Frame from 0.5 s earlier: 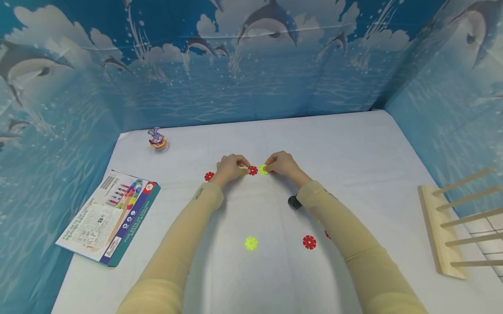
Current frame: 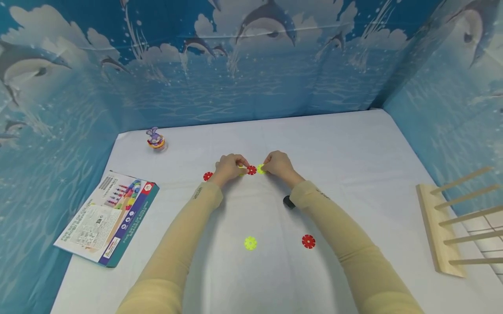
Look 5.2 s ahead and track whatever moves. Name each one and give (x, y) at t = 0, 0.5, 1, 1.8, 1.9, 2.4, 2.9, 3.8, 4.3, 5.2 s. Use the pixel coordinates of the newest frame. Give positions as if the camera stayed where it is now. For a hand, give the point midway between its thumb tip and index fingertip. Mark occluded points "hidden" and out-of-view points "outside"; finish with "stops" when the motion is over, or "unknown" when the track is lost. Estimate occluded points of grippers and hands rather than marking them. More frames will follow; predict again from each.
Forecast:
left hand: (256, 169) (256, 169) (256, 169) (265, 168) stops
right hand: (272, 168) (272, 169) (273, 169) (273, 168) (273, 168) (274, 166) (292, 177) (312, 240) stops

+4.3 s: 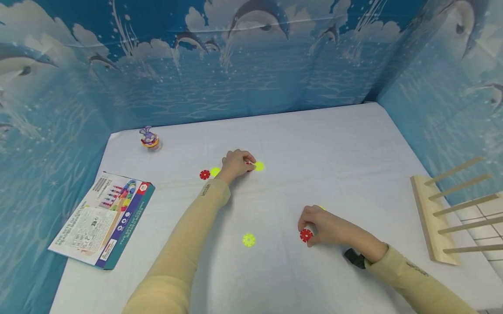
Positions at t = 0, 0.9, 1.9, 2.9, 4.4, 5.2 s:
red flower-shaped plastic disc: (307, 235) (305, 234) (275, 167) (269, 164) stops
left hand: (263, 165) (263, 165) (262, 165) (263, 165) (270, 164) (274, 165)
right hand: (314, 239) (312, 236) (283, 166) stops

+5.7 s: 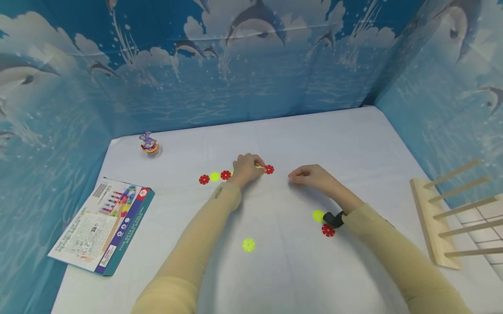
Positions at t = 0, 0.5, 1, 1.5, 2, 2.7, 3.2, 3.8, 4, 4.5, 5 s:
yellow flower-shaped plastic disc: (318, 215) (318, 215) (319, 215) (319, 215) (320, 214) (311, 208) (285, 174) (279, 166) stops
right hand: (297, 178) (321, 203) (323, 211) (324, 214) (326, 217) (317, 207) (294, 171) (288, 163) stops

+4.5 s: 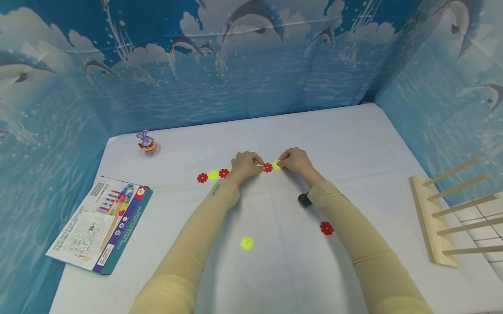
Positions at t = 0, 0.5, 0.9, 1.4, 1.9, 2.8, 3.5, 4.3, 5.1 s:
red flower-shaped plastic disc: (326, 229) (326, 229) (326, 229) (326, 229) (326, 229) (326, 229) (326, 228) (326, 227) (316, 209)
left hand: (271, 168) (271, 167) (271, 166) (278, 165) stops
right hand: (287, 163) (287, 164) (287, 164) (288, 164) (288, 164) (316, 191) (331, 226) (333, 229) (324, 209)

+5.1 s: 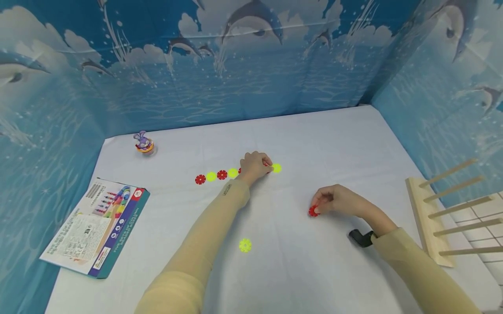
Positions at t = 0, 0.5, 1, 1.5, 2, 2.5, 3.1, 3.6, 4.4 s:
red flower-shaped plastic disc: (314, 210) (294, 178) (288, 165) stops
left hand: (280, 167) (279, 167) (279, 168) (279, 168) (279, 167) (279, 167) (288, 165) stops
right hand: (322, 210) (304, 175) (299, 163) (297, 162) (297, 164) (298, 165) (297, 165) (297, 165) (296, 180)

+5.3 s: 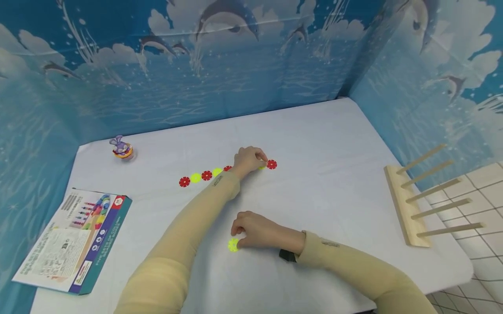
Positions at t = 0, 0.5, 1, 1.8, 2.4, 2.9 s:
yellow flower-shaped plastic disc: (233, 245) (233, 248) (234, 251) (264, 208) (285, 164) (284, 161)
right hand: (244, 242) (244, 245) (244, 252) (275, 206) (295, 162) (293, 158)

